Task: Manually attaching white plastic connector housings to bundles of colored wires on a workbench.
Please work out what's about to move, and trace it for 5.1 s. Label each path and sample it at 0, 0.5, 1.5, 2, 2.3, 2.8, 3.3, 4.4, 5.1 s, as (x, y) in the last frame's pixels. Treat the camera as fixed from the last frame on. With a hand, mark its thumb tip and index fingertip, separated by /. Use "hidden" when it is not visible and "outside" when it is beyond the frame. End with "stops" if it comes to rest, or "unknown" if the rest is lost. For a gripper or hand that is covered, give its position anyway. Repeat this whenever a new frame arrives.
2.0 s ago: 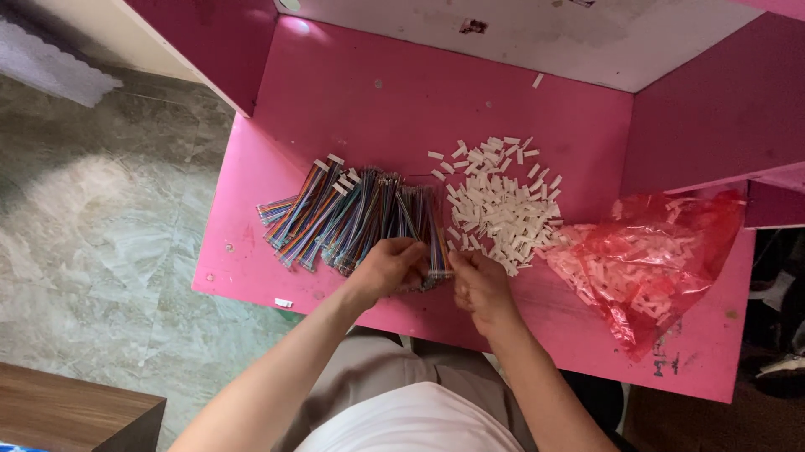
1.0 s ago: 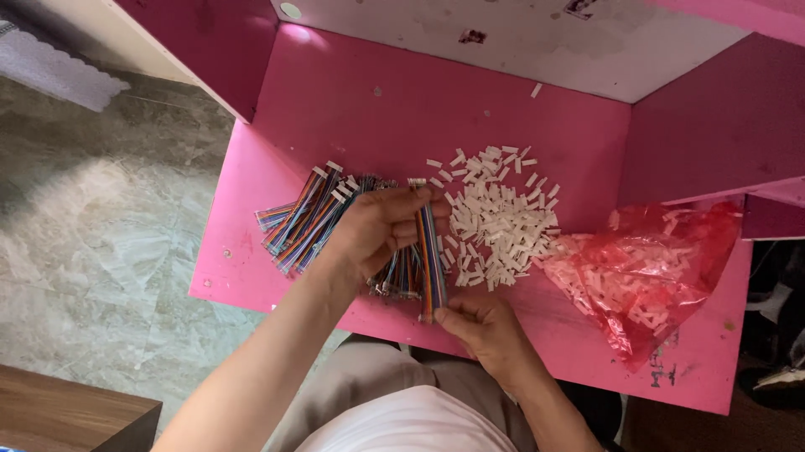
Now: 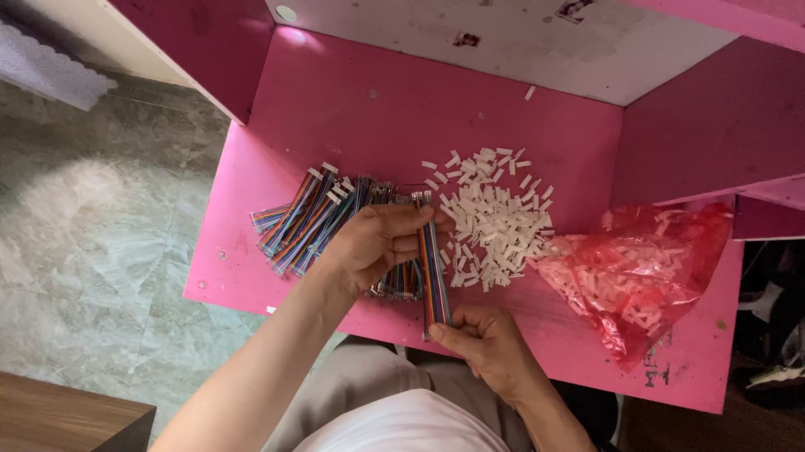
rainbow ribbon wire bundle: (433, 266) (431, 319) (435, 330) (435, 331) (435, 330) (435, 319) (433, 322) (419, 309) (401, 318)
white connector housing: hidden hidden hidden hidden hidden hidden hidden (475, 268) (466, 303)
left hand: (423, 213)/(439, 220) (471, 280)/(472, 287) (478, 286)/(473, 300) (472, 287)/(468, 297) (473, 289)/(464, 301) (475, 281)/(453, 307) (474, 284)/(460, 301) (469, 268)/(474, 276) (456, 310)/(460, 314)
right hand: (436, 332)/(439, 343) (481, 255)/(472, 251) (485, 260)/(472, 265) (488, 236)/(485, 288) (484, 251)/(474, 272) (491, 252)/(500, 303) (496, 254)/(506, 311) (491, 243)/(480, 281) (464, 311)/(450, 283)

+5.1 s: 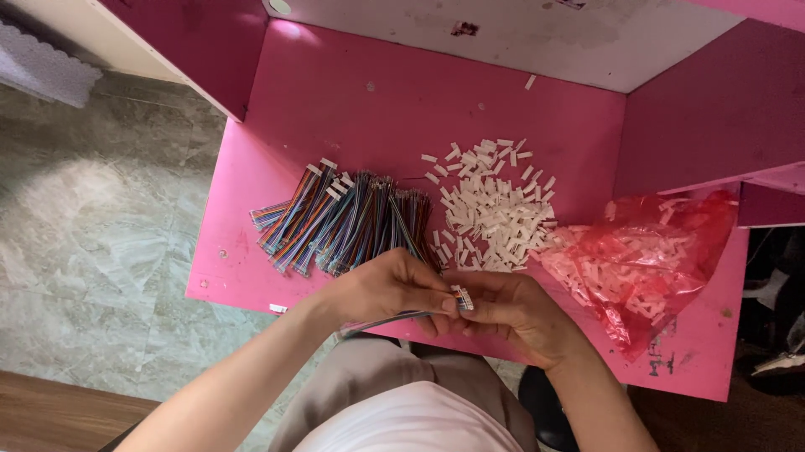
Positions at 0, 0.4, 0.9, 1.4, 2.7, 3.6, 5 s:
rainbow ribbon wire bundle: (400, 315) (397, 305) (401, 307) (400, 308) (404, 308) (396, 269) (401, 275)
white connector housing: (465, 299) (468, 297) (471, 295) (468, 294) (457, 300) (468, 278) (470, 284)
left hand: (455, 306)/(459, 310) (451, 301)/(452, 306) (451, 302)/(452, 308) (448, 304)/(448, 306) (444, 305)/(434, 323) (454, 290)/(453, 285) (453, 291)/(465, 272)
right hand: (463, 307)/(449, 278) (482, 302)/(465, 284) (484, 298)/(470, 284) (479, 294)/(465, 280) (456, 303)/(449, 295) (473, 278)/(466, 273) (471, 283)/(464, 277)

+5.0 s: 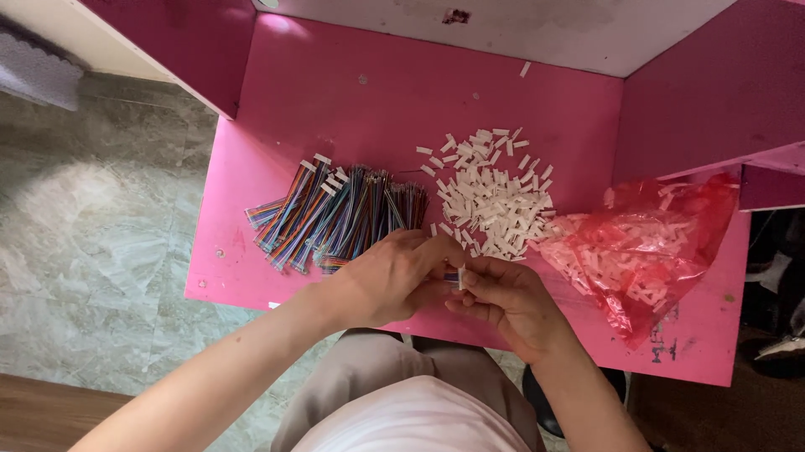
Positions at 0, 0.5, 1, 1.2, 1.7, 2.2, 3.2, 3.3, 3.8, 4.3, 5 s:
rainbow ribbon wire bundle: (387, 270) (390, 268) (289, 236) (279, 231) stops
rainbow ribbon wire bundle: hidden hidden hidden hidden (393, 215) (388, 168) (430, 202) (430, 216) (451, 321) (448, 327) (440, 327)
handful of white connector housings: hidden hidden hidden hidden hidden (514, 198) (479, 298) (481, 306) (521, 280) (507, 276) (501, 276)
white connector housing: (460, 277) (455, 271) (328, 204) (292, 185) stops
left hand: (445, 285)/(456, 265) (439, 279)/(422, 290) (320, 212)/(324, 210) (296, 194)/(282, 182) (429, 266)/(427, 260) (357, 198)/(366, 195) (469, 252)/(442, 270) (440, 244)/(449, 247) (491, 275)/(475, 286) (486, 271)/(470, 278) (482, 273)/(468, 280)
right hand: (466, 276)/(459, 270) (460, 273)/(456, 262) (497, 216)/(496, 204) (468, 206)/(493, 169) (485, 178)/(492, 177) (517, 169)/(512, 167) (446, 278)/(451, 288) (450, 295)/(451, 302) (505, 236)/(486, 245) (483, 237)/(477, 249) (480, 235)/(475, 260)

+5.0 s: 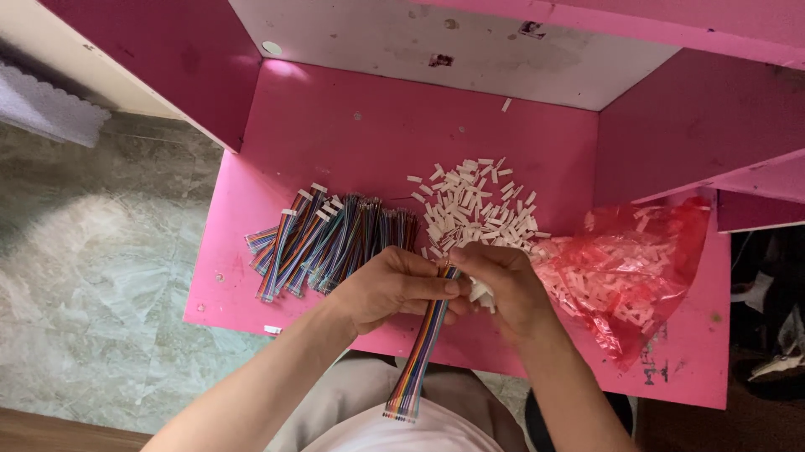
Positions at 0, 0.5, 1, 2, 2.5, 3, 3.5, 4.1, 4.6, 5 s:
rainbow ribbon wire bundle: (424, 342) (415, 348) (416, 340) (397, 320) (393, 323) (379, 318) (380, 317) (377, 319) (373, 321) (373, 325)
handful of white connector housings: (481, 293) (485, 284) (474, 301) (478, 300) (479, 313) (489, 322) (493, 322) (493, 321) (482, 303) (472, 314)
white connector housing: hidden hidden hidden hidden (452, 281) (454, 297) (455, 297) (454, 296) (443, 294) (439, 300)
left hand: (460, 289)/(448, 297) (452, 297)/(449, 297) (457, 292)/(452, 303) (439, 286)/(448, 288) (437, 291)/(446, 289) (432, 310)/(440, 310) (437, 310)/(441, 311) (436, 305)/(438, 308) (430, 309)/(431, 309) (433, 311)/(430, 315)
right hand: (460, 254)/(456, 278) (439, 275)/(436, 270) (449, 259)/(438, 262) (463, 257)/(453, 253) (464, 276)/(454, 274) (465, 294)/(458, 288) (468, 297)/(454, 288) (464, 294)/(454, 288) (448, 295)/(448, 290) (442, 302)/(441, 297)

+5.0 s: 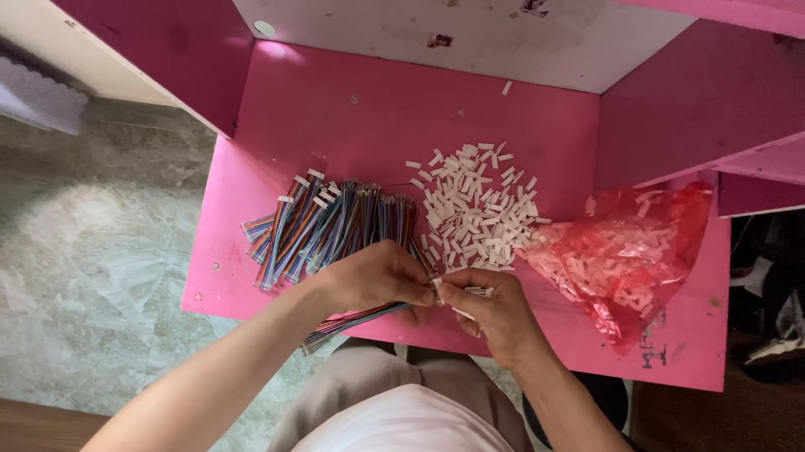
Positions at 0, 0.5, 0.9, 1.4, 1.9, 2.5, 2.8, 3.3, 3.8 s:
rainbow ribbon wire bundle: (371, 314) (380, 312) (387, 303) (385, 302) (397, 300) (404, 297) (402, 289) (404, 279) (392, 282)
handful of white connector housings: (472, 303) (480, 306) (474, 294) (473, 313) (479, 304) (485, 302) stops
white connector housing: (438, 289) (448, 282) (446, 280) (447, 284) (450, 276) (459, 270) stops
left hand: (432, 299)/(429, 304) (431, 273)/(431, 285) (428, 288)/(425, 304) (429, 280)/(438, 291) (434, 266)/(433, 268) (435, 278)/(434, 287) (433, 277)/(433, 292) (446, 288)/(438, 263) (439, 267)/(441, 274)
right hand: (441, 291)/(440, 286) (449, 281)/(447, 275) (446, 280)/(446, 275) (449, 286)/(445, 279) (452, 276)/(452, 267) (461, 271)/(458, 266) (460, 267)/(457, 263) stops

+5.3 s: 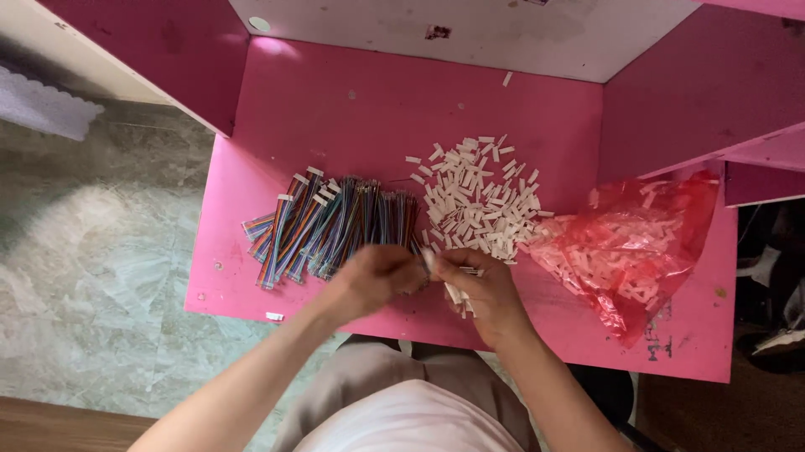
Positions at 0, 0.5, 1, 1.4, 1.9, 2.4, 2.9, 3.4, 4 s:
rainbow ribbon wire bundle: (371, 276) (285, 228) stops
rainbow ribbon wire bundle: hidden hidden hidden (427, 205) (446, 204) (419, 209) (420, 271) (422, 296) (423, 286)
handful of white connector housings: (459, 295) (487, 294) (469, 295) (476, 304) (480, 303) (471, 306) (480, 287) (490, 267) (491, 262)
white connector housing: (429, 260) (298, 178) stops
left hand: (418, 280)/(418, 283) (392, 305)/(409, 273) (374, 270)/(372, 252) (410, 240)/(422, 239) (454, 260)/(444, 276) (439, 216)/(447, 219) (436, 211)/(440, 220) (461, 254)/(454, 262) (457, 248)/(455, 252)
right hand: (437, 260)/(442, 261) (473, 247)/(460, 260) (448, 252)/(437, 266) (451, 264)/(446, 275) (454, 256)/(461, 291) (448, 271)/(447, 284) (462, 284)/(465, 300) (473, 223)/(474, 252) (465, 218)/(461, 232)

